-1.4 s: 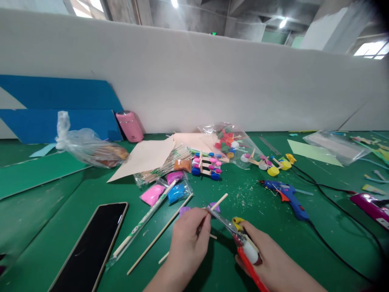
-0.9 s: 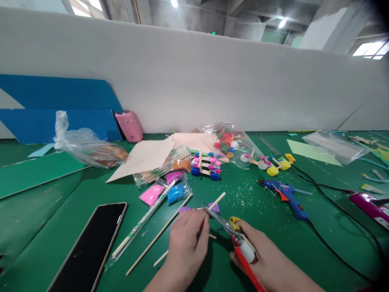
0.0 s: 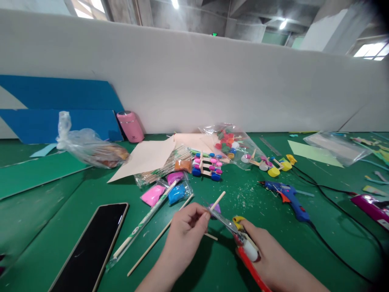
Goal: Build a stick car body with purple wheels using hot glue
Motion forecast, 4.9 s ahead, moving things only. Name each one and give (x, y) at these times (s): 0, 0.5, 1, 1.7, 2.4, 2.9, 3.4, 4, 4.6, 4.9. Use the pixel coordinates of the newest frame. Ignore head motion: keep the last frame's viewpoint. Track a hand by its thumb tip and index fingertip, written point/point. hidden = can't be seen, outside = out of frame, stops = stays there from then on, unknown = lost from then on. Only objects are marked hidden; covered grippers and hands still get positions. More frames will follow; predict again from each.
scissors with red and yellow handles: (241, 238) (243, 240) (250, 237) (264, 217) stops
long wooden stick: (194, 225) (197, 228) (196, 235) (196, 241) (188, 237) (187, 238) (186, 238) (194, 238) (196, 241) (167, 249)
short wooden stick piece: hidden hidden hidden hidden hidden hidden hidden hidden (237, 243) (228, 212)
left hand: (211, 214)/(209, 224) (214, 213)/(208, 226) (205, 216)/(205, 228) (222, 236)/(221, 251) (211, 234)/(218, 239) (211, 234)/(217, 239) (211, 232)/(216, 238) (225, 243)/(225, 259) (223, 232)/(225, 251) (200, 231)/(202, 241)
right hand: (237, 247)/(240, 247) (241, 249)/(242, 247) (244, 246)/(247, 239) (239, 239)/(230, 230) (227, 229)/(229, 239) (225, 229)/(227, 237) (225, 229)/(226, 238) (231, 243)/(232, 256) (243, 244)/(244, 269) (232, 212)/(227, 224)

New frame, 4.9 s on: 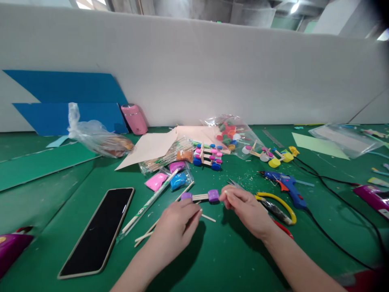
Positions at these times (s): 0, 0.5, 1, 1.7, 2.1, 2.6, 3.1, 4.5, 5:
scissors with red and yellow handles: (266, 207) (266, 207) (266, 207) (266, 207) (266, 207) (266, 207) (259, 204) (243, 227) (241, 226)
short wooden stick piece: (224, 195) (223, 202) (228, 194) (222, 201) (216, 210) (217, 193) (211, 195) (204, 202) (204, 201)
left hand: (197, 210)/(199, 220) (186, 214)/(187, 215) (187, 216)/(184, 213) (180, 214)/(179, 211) (201, 219)/(209, 210) (219, 195)/(220, 204) (212, 195)/(212, 203) (209, 206)/(212, 208) (209, 204)/(213, 207)
right hand: (227, 194)/(222, 205) (223, 199)/(219, 203) (228, 200)/(222, 202) (221, 201)/(216, 199) (216, 212)/(210, 211) (245, 208)/(238, 199) (276, 219)/(265, 198) (252, 259)/(239, 211) (242, 250)/(237, 224)

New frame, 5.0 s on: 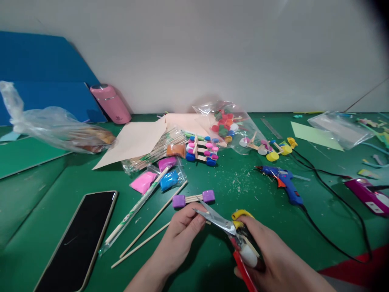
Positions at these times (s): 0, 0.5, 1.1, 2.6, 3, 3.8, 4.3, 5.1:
scissors with red and yellow handles: (239, 237) (241, 239) (243, 248) (260, 207) stops
long wooden stick: (151, 237) (151, 237) (151, 237) (151, 237) (151, 237) (147, 224) (150, 238) (150, 238)
short wooden stick piece: (198, 213) (198, 212) (203, 217) (154, 204) (182, 233) (196, 238) (204, 241) (203, 236)
left hand: (204, 216)/(209, 219) (204, 216)/(210, 222) (209, 221)/(215, 230) (160, 205)/(162, 212) (181, 238)/(188, 237) (174, 217)/(177, 215) (197, 236)/(195, 249) (196, 240)/(199, 248)
right hand: (240, 264)/(235, 233) (239, 256)/(238, 244) (243, 265)/(240, 251) (205, 223)/(200, 224) (200, 225)/(187, 207) (198, 229)/(190, 216) (225, 214)/(221, 214) (224, 213)/(219, 213)

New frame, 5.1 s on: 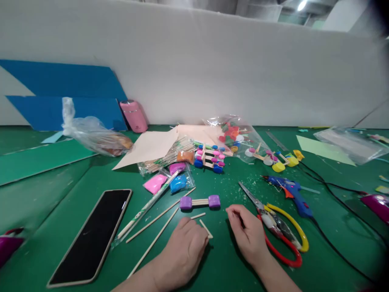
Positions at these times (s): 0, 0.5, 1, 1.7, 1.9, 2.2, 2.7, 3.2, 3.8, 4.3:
short wooden stick piece: (209, 236) (208, 235) (204, 230) (200, 223) (201, 225) (202, 226) (202, 228) (203, 226) (201, 225) (199, 219)
left hand: (203, 239)/(205, 247) (201, 238)/(207, 245) (195, 223)/(201, 227) (201, 214)/(201, 229) (202, 218)/(200, 231) (203, 219)/(201, 231) (204, 222)/(203, 229) (204, 222)/(203, 232) (203, 220)/(203, 228) (201, 216)/(199, 226)
right hand: (230, 215)/(225, 215) (229, 227)/(223, 218) (198, 217)/(197, 221) (200, 207)/(200, 214) (199, 210)/(199, 215) (199, 212)/(199, 217) (198, 214)/(196, 214) (200, 212)/(200, 219) (199, 211)/(197, 212) (274, 193)/(275, 189)

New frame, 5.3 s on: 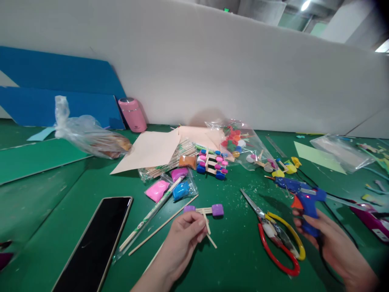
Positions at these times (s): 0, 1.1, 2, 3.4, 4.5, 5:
blue hot glue gun: (304, 195) (261, 221) (259, 221) (262, 225) (264, 230) (266, 233)
right hand: (303, 214)/(295, 211) (262, 245)/(258, 249) (264, 245)/(257, 246) (265, 251)/(256, 248) (267, 257)/(257, 251) (270, 261)/(260, 253)

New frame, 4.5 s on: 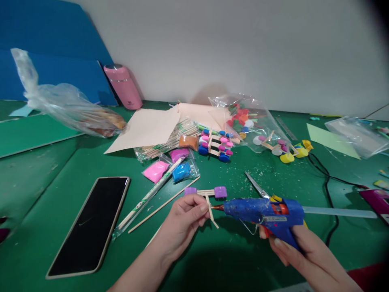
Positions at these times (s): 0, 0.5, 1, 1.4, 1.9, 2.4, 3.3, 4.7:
blue hot glue gun: (272, 214) (275, 218) (275, 219) (277, 222) (280, 226) (282, 218) (289, 183) (289, 183)
short wooden stick piece: (210, 208) (210, 208) (209, 209) (210, 208) (209, 208) (209, 208) (194, 195) (209, 208)
short wooden stick piece: (214, 222) (214, 222) (214, 222) (214, 222) (214, 222) (214, 222) (214, 222) (213, 209)
left hand: (210, 204)/(207, 212) (210, 204)/(207, 210) (210, 204)/(207, 210) (210, 205)/(208, 211) (208, 205)/(206, 211) (210, 206)/(207, 213) (195, 194)/(194, 200) (211, 208)/(208, 217)
right hand: (273, 241)/(261, 234) (276, 245)/(264, 236) (277, 246)/(263, 236) (279, 252)/(265, 239) (280, 255)/(269, 249) (281, 243)/(277, 250) (239, 214)/(234, 212) (212, 209)/(209, 212)

